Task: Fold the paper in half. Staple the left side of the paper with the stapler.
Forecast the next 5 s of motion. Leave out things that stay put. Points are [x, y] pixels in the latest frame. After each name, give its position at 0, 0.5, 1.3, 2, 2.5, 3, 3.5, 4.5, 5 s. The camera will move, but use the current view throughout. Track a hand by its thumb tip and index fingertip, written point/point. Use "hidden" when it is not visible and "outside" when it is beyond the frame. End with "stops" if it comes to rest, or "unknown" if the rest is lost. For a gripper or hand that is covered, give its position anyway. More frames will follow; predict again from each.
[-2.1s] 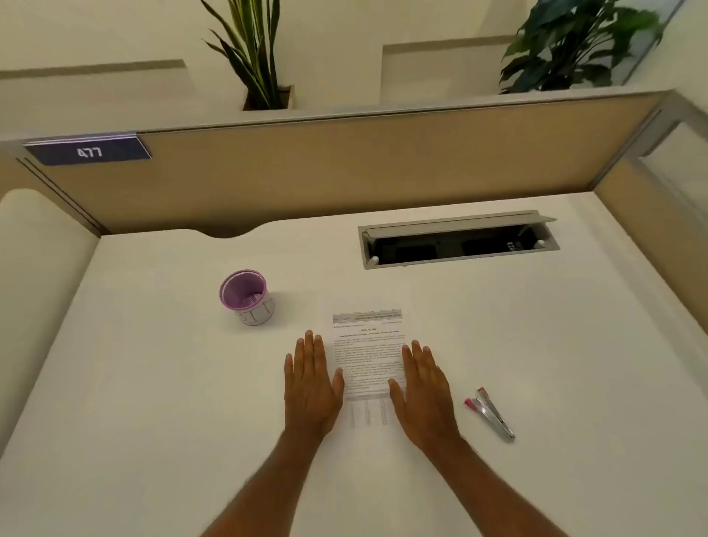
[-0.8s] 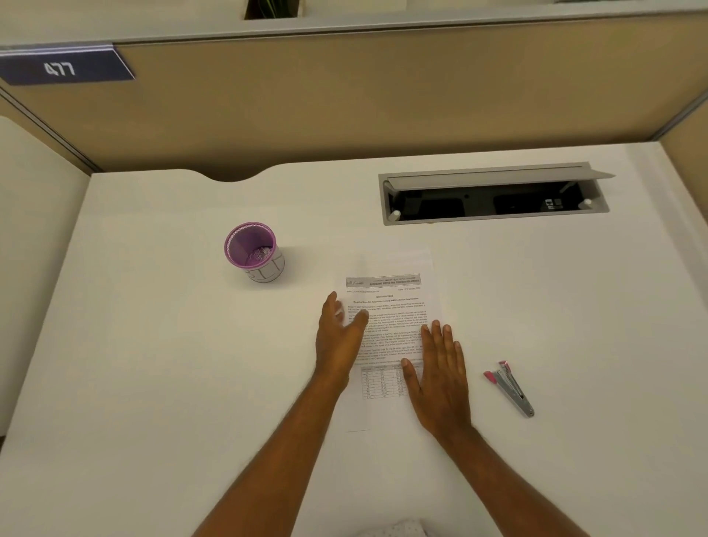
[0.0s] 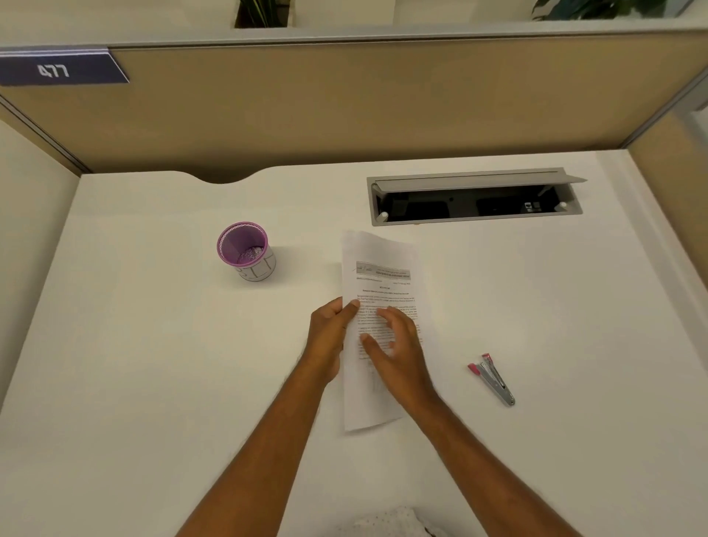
printed white paper sheets: [385, 330] [399, 350] [391, 399] [399, 410] [420, 389] stops
small silver and pink stapler: [493, 380] [493, 380] [493, 380] [490, 367] [418, 341] [424, 354] [408, 355] [403, 352] [407, 349]
left hand: [358, 303]/[366, 297] [347, 289]/[351, 283] [369, 327]/[363, 329] [372, 333]/[365, 337] [378, 334]/[376, 340] [380, 339]/[381, 342] [387, 338]/[384, 339] stops
right hand: [363, 336]/[380, 310] [400, 343]/[390, 324] [428, 357]/[432, 335] [491, 378]/[501, 369] [426, 333]/[429, 323] [418, 335]/[408, 330] [397, 355]/[401, 342] [395, 348]/[400, 338] [398, 344]/[400, 334]

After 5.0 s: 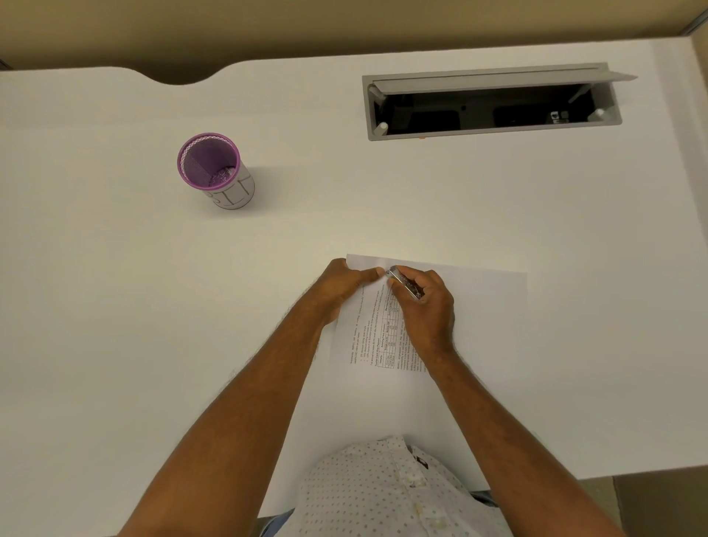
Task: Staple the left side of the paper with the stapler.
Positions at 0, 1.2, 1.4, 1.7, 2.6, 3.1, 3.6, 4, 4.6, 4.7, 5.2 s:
small silver and pink stapler: [407, 283] [404, 288] [404, 288] [402, 289] [401, 288] [403, 289] [403, 286] [395, 289] [403, 286] [403, 287] [392, 292]
right hand: [396, 278]/[399, 267] [396, 294]/[399, 275] [396, 293]/[399, 277] [398, 292]/[398, 276] [399, 294]/[395, 279] [399, 295]/[396, 278] [398, 290]/[396, 275] [391, 294]/[390, 280] [398, 291]/[396, 275] [397, 291]/[396, 276] [390, 296]/[389, 282]

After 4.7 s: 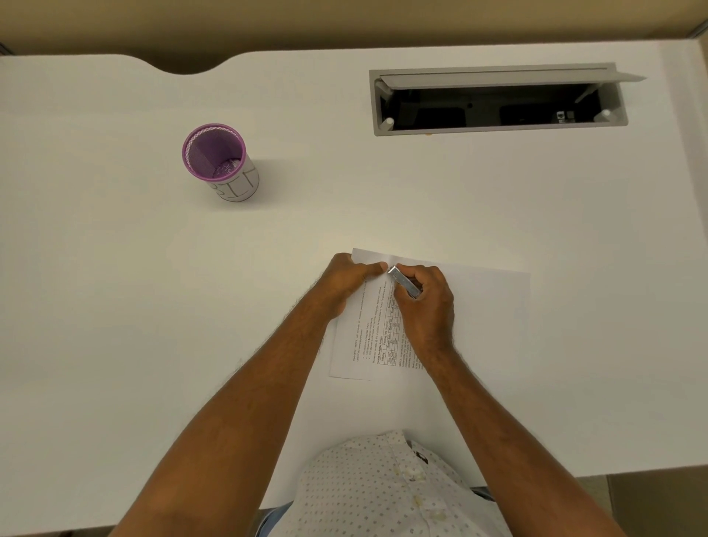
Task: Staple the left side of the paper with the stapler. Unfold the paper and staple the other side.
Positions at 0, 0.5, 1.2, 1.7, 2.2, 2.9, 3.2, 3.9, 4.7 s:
printed white paper sheets: [425, 321] [425, 320] [425, 321] [425, 321] [427, 320] [427, 334] [435, 315] [488, 273] [414, 333]
small silver and pink stapler: [406, 282] [395, 288] [406, 282] [404, 283] [389, 295] [444, 270] [479, 267] [476, 328] [388, 294]
left hand: [385, 263]/[377, 270] [386, 262]/[377, 270] [385, 261]/[376, 269] [388, 263]/[376, 271] [384, 262]/[376, 270] [410, 264]/[401, 264] [417, 242]/[395, 247] [413, 257]/[420, 267] [368, 270]/[372, 277]
right hand: [400, 287]/[399, 272] [393, 291]/[392, 277] [400, 284]/[400, 269] [398, 285]/[400, 268] [388, 300]/[381, 283] [429, 272]/[436, 271] [467, 265]/[472, 269] [453, 329]/[495, 315] [380, 296]/[386, 295]

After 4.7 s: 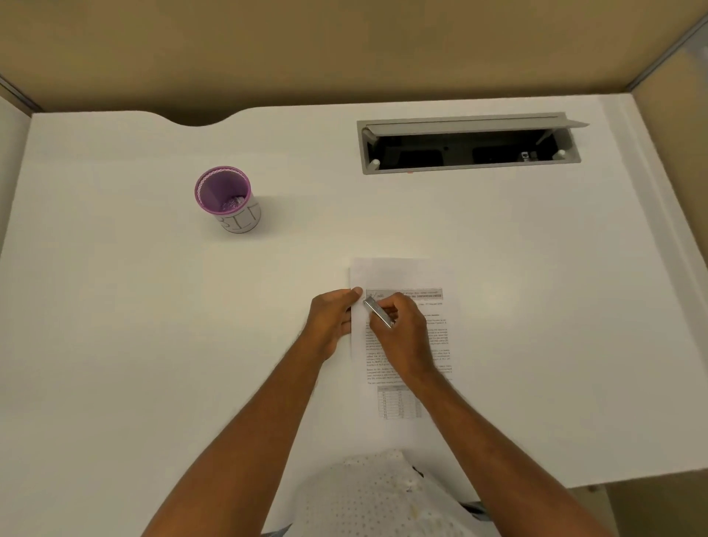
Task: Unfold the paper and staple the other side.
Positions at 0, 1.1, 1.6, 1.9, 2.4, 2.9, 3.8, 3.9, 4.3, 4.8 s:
right hand: [373, 315]/[378, 313] [374, 299]/[376, 286] [370, 313]/[373, 299] [369, 306]/[371, 295] [368, 302]/[375, 292] [372, 294]/[377, 291] [372, 295]/[379, 291] [373, 294]/[380, 292] [368, 308]/[373, 297] [368, 302]/[372, 289]

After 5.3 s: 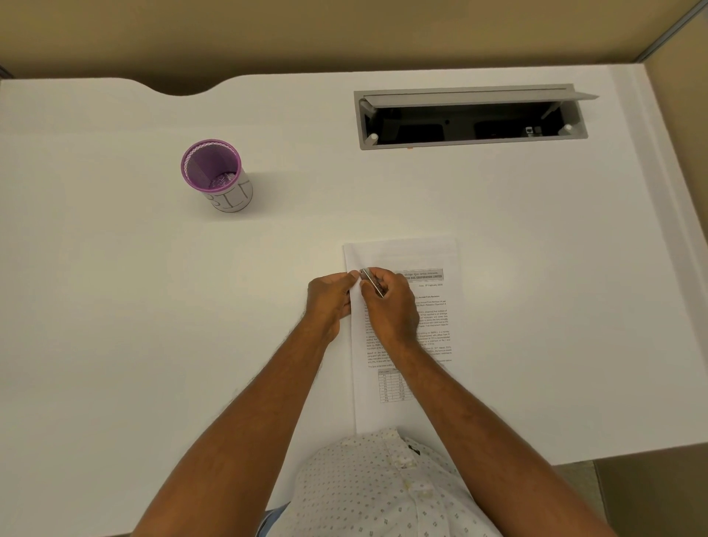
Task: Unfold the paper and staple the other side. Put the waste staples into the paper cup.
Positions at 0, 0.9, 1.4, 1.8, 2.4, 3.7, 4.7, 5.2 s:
small silver and pink stapler: [374, 282] [386, 284] [394, 280] [417, 284] [501, 285] stops
left hand: [355, 273]/[356, 278] [351, 271]/[355, 281] [359, 302]/[345, 270] [358, 303]/[344, 272] [357, 303]/[344, 271] [359, 303]/[346, 269] [306, 251]/[279, 222] [249, 178]/[184, 156]
right hand: [365, 278]/[371, 270] [375, 281]/[386, 274] [386, 286]/[394, 276] [413, 290]/[422, 272] [361, 278]/[361, 274] [364, 274]/[362, 273] [334, 210]/[328, 211] [221, 150]/[221, 146]

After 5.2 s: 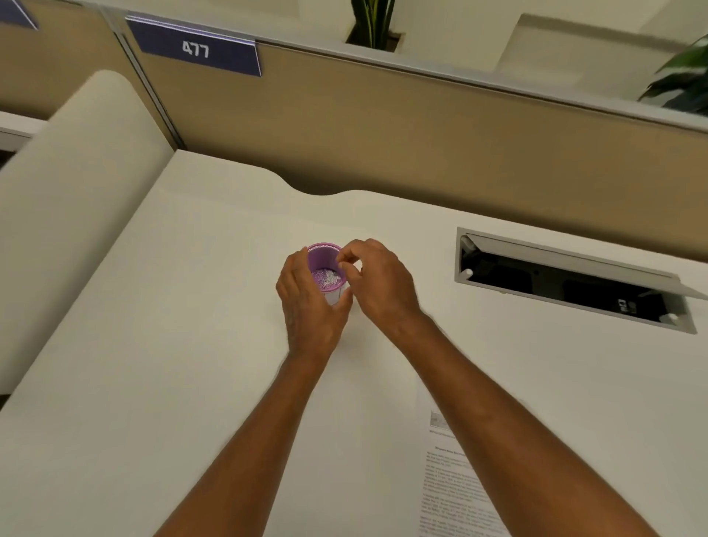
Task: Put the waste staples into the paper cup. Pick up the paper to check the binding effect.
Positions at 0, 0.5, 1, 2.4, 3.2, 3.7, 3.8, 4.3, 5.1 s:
printed white paper sheets: [462, 476] [462, 476] [462, 476] [462, 476] [461, 494] [466, 495] [469, 498] [535, 426] [526, 410]
left hand: [355, 288]/[306, 254] [347, 284]/[304, 254] [427, 419]/[413, 376] [449, 487]/[443, 438] [448, 488]/[443, 439] [449, 488]/[444, 439] [452, 491]/[446, 440] [520, 381]/[525, 371] [495, 383]/[510, 375]
right hand: [344, 262]/[343, 257] [337, 260]/[339, 254] [474, 420]/[476, 407] [517, 497]/[546, 484] [505, 474]/[542, 476] [514, 484]/[527, 473] [524, 492]/[534, 477] [632, 459]/[643, 435] [620, 438]/[632, 415]

